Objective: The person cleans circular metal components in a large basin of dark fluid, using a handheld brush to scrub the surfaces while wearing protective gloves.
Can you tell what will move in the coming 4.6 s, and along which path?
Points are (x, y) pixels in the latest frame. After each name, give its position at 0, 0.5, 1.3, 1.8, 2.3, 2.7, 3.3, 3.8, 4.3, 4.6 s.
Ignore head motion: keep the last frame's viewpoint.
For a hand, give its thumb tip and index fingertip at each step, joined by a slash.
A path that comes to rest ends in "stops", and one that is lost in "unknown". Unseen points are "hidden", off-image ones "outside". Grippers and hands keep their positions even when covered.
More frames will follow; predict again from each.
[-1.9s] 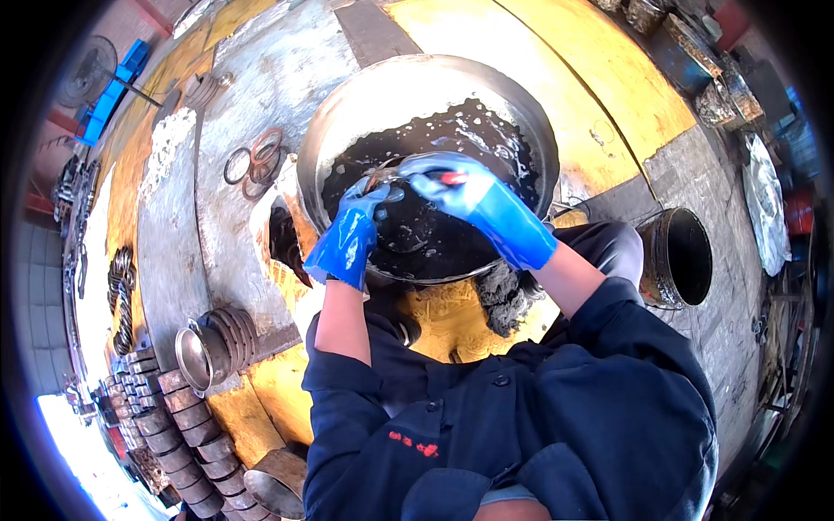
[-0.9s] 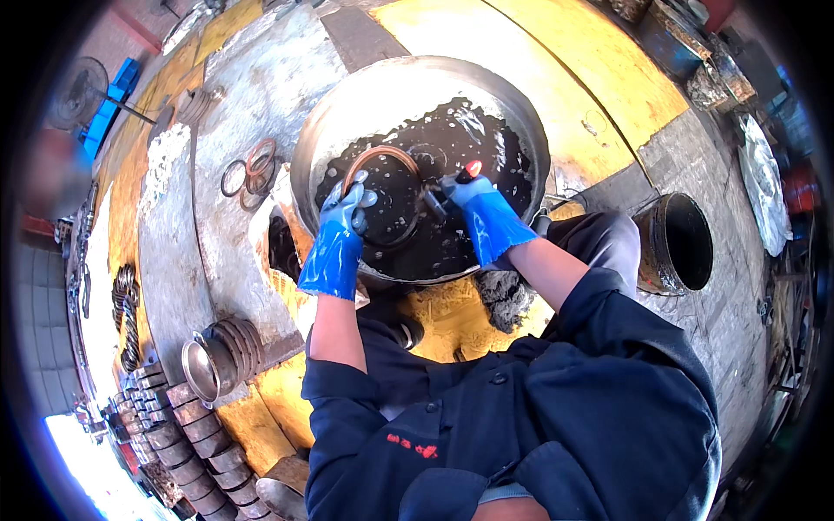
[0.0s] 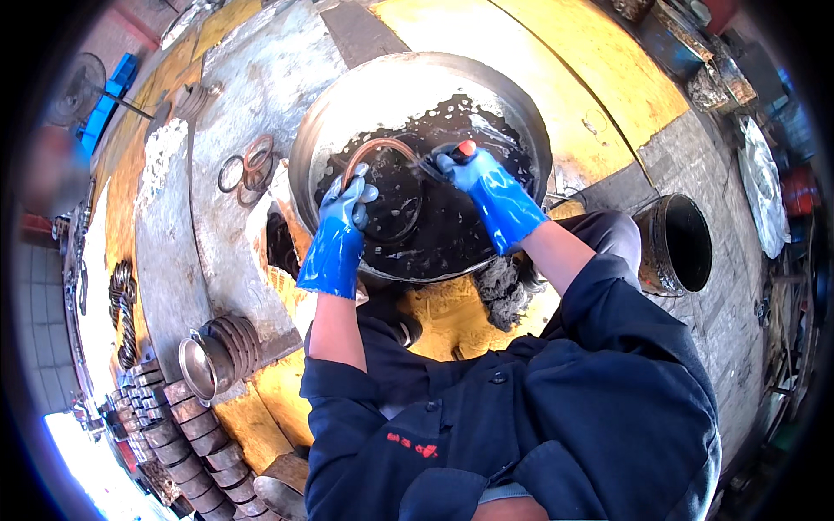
black brush with red-tipped handle: (443, 160) (443, 205) (434, 198) (443, 198) (430, 204) (443, 186) (441, 204) (462, 162) (443, 183) (464, 198)
copper-colored metal ring: (384, 190) (394, 187) (411, 181) (414, 181) (410, 185) (410, 185) (403, 179) (380, 183) (376, 179) (370, 172)
left hand: (363, 179)/(365, 168) (376, 178)/(378, 166) (397, 176)/(401, 165) (398, 177)/(401, 167) (400, 182)/(404, 170) (400, 179)/(405, 170) (388, 174)/(391, 163) (350, 178)/(353, 168) (354, 174)/(358, 161) (346, 171)/(348, 159)
right hand: (443, 159)/(440, 158) (435, 196)/(432, 201) (428, 194)/(424, 193) (432, 201)/(434, 199) (428, 207)/(428, 201) (446, 192)/(433, 174) (432, 208)/(428, 202) (456, 167)/(453, 157) (441, 181)/(439, 179) (454, 190)/(452, 196)

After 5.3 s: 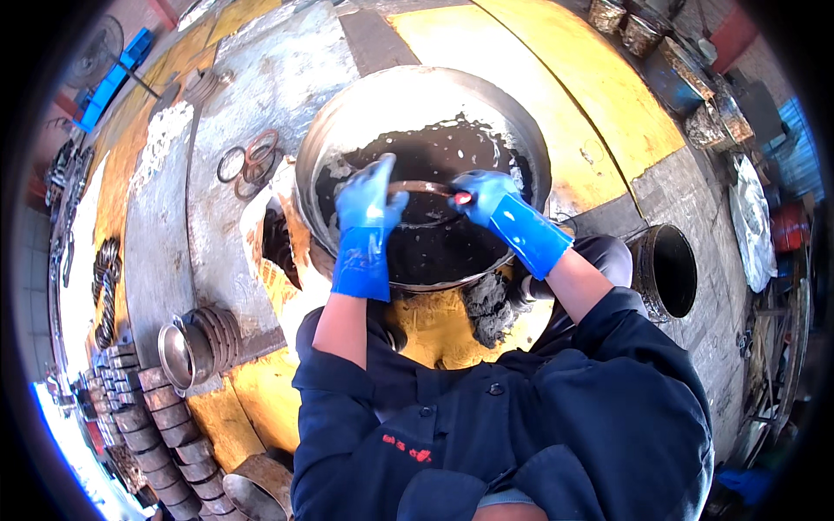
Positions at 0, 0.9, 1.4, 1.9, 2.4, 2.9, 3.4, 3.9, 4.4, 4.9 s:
black brush with red-tipped handle: (461, 198) (426, 172) (446, 217) (453, 162) (441, 218) (435, 203) (437, 206) (430, 218) (465, 207) (439, 205)
copper-colored metal ring: (420, 202) (396, 199) (389, 188) (392, 194) (390, 180) (403, 187) (407, 189) (411, 186) (386, 192) (391, 189)
left hand: (397, 192)/(388, 161) (376, 185)/(377, 178) (371, 177)/(372, 169) (373, 182)/(374, 173) (374, 172)/(374, 162) (390, 183)/(393, 171) (395, 184)/(398, 174) (396, 183)/(400, 172) (370, 176)/(371, 171) (364, 178)/(371, 172)
right hand: (455, 201)/(452, 192) (419, 179)/(410, 168) (441, 209)/(442, 210) (449, 166)/(440, 157) (435, 207)/(434, 203) (426, 210)/(427, 206) (435, 207)/(428, 205) (421, 218)/(421, 216) (454, 210)/(453, 207) (434, 216)/(425, 208)

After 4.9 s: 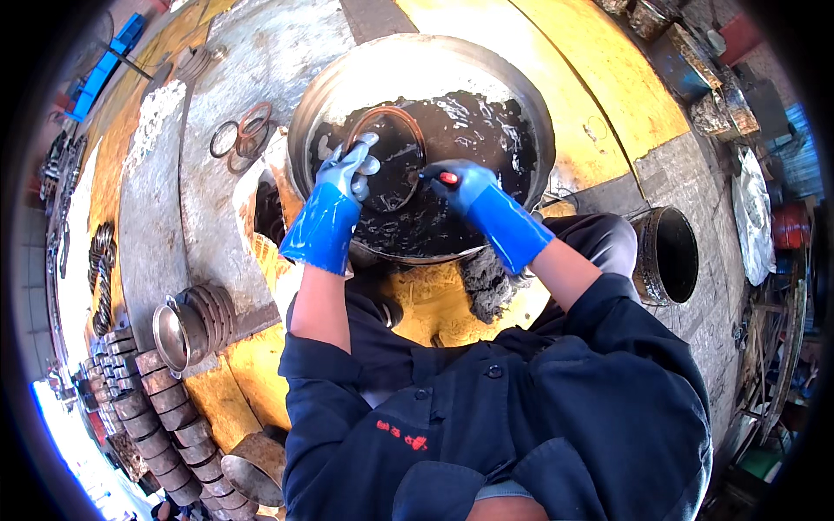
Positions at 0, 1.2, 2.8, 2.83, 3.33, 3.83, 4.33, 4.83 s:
black brush with red-tipped handle: (437, 176) (484, 202) (460, 220) (470, 219) (465, 200) (397, 167) (449, 156) (447, 146)
copper-colored metal ring: (387, 159) (432, 155) (265, 103) stops
copper-colored metal ring: hidden hidden hidden hidden (370, 167) (399, 166) (396, 178) (403, 172)
left hand: (359, 147)/(366, 142) (441, 210)/(446, 203) (329, 143)/(322, 146) (333, 146)/(325, 149) (359, 181)/(359, 179) (380, 198)/(383, 182) (379, 196)/(380, 185) (388, 193)/(384, 183)
right hand: (432, 187)/(422, 178) (478, 202)/(475, 188) (479, 224)/(472, 201) (480, 225)/(474, 201) (468, 205)/(471, 203) (395, 173)/(387, 162) (434, 153)/(431, 155) (429, 140)/(425, 142)

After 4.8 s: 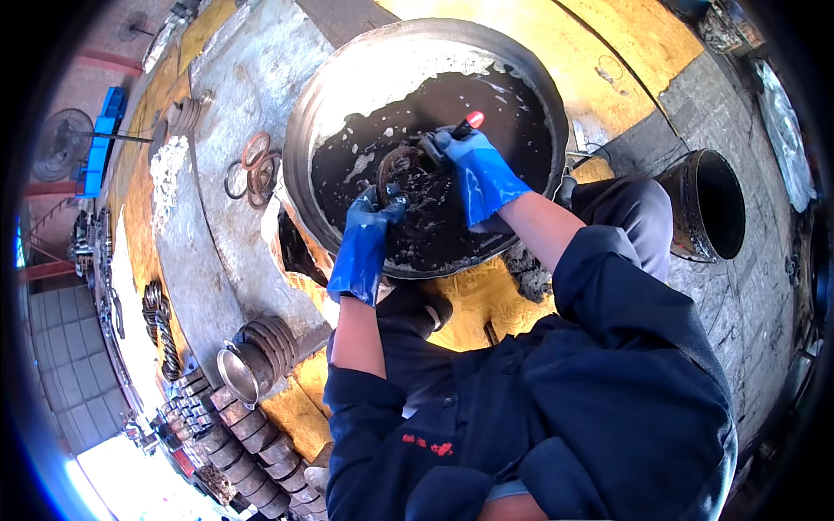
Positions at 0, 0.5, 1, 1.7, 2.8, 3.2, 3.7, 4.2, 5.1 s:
black brush with red-tipped handle: (448, 138) (415, 159) (439, 207) (434, 197) (459, 146) (435, 159) (436, 192) (434, 183) (485, 159)
copper-colored metal ring: (409, 180) (394, 184) (386, 194) (370, 185) (399, 181) (407, 176) (399, 171) (407, 170) (376, 142)
left hand: (399, 206)/(394, 196) (394, 201)/(401, 189) (377, 188)/(386, 197) (342, 190)/(353, 188) (382, 179)/(389, 186) (387, 177)/(391, 183) (393, 178)/(385, 172) (391, 182)/(388, 182) (337, 170)/(345, 162)
right hand: (428, 137)/(424, 139) (410, 155)/(397, 164) (433, 218)/(429, 210) (424, 203)/(415, 192) (443, 149)/(436, 147) (436, 166)/(417, 150) (433, 186)/(425, 192) (443, 180)/(410, 176) (464, 155)/(460, 159)

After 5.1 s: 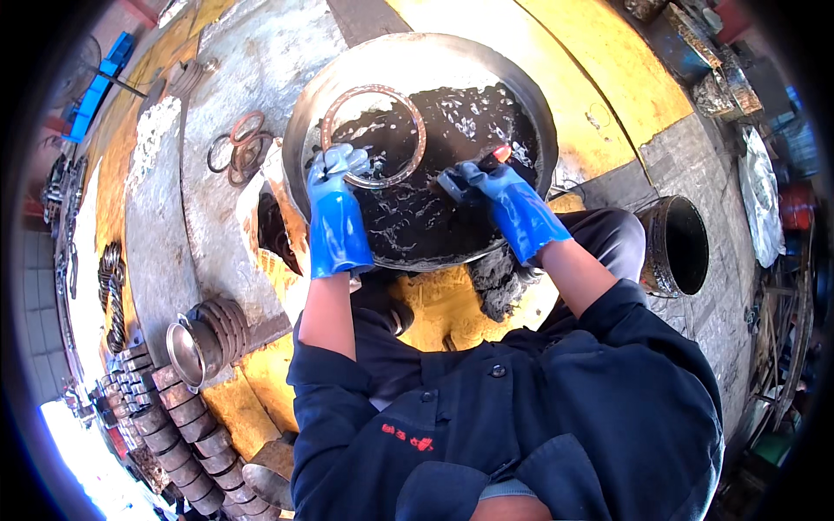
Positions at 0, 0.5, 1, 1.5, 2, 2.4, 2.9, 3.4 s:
black brush with red-tipped handle: (472, 172) (451, 171) (454, 166) (422, 181) (423, 185) (476, 157) (414, 196) (394, 186)
copper-colored metal ring: (373, 137) (398, 173) (378, 181) (382, 165) (390, 170) (436, 187) (386, 173) (395, 168)
left hand: (330, 156)/(338, 151) (383, 174)/(364, 138) (375, 172)/(377, 166) (369, 160)/(372, 154) (379, 168)/(381, 154) (418, 196)/(423, 184) (384, 186)/(379, 184) (370, 181)/(374, 163)
right hand: (454, 165)/(448, 169) (436, 186)/(435, 176) (446, 169)/(442, 166) (409, 178)/(409, 174) (425, 195)/(415, 173) (463, 164)/(460, 159) (406, 205)/(400, 200) (386, 188)/(379, 167)

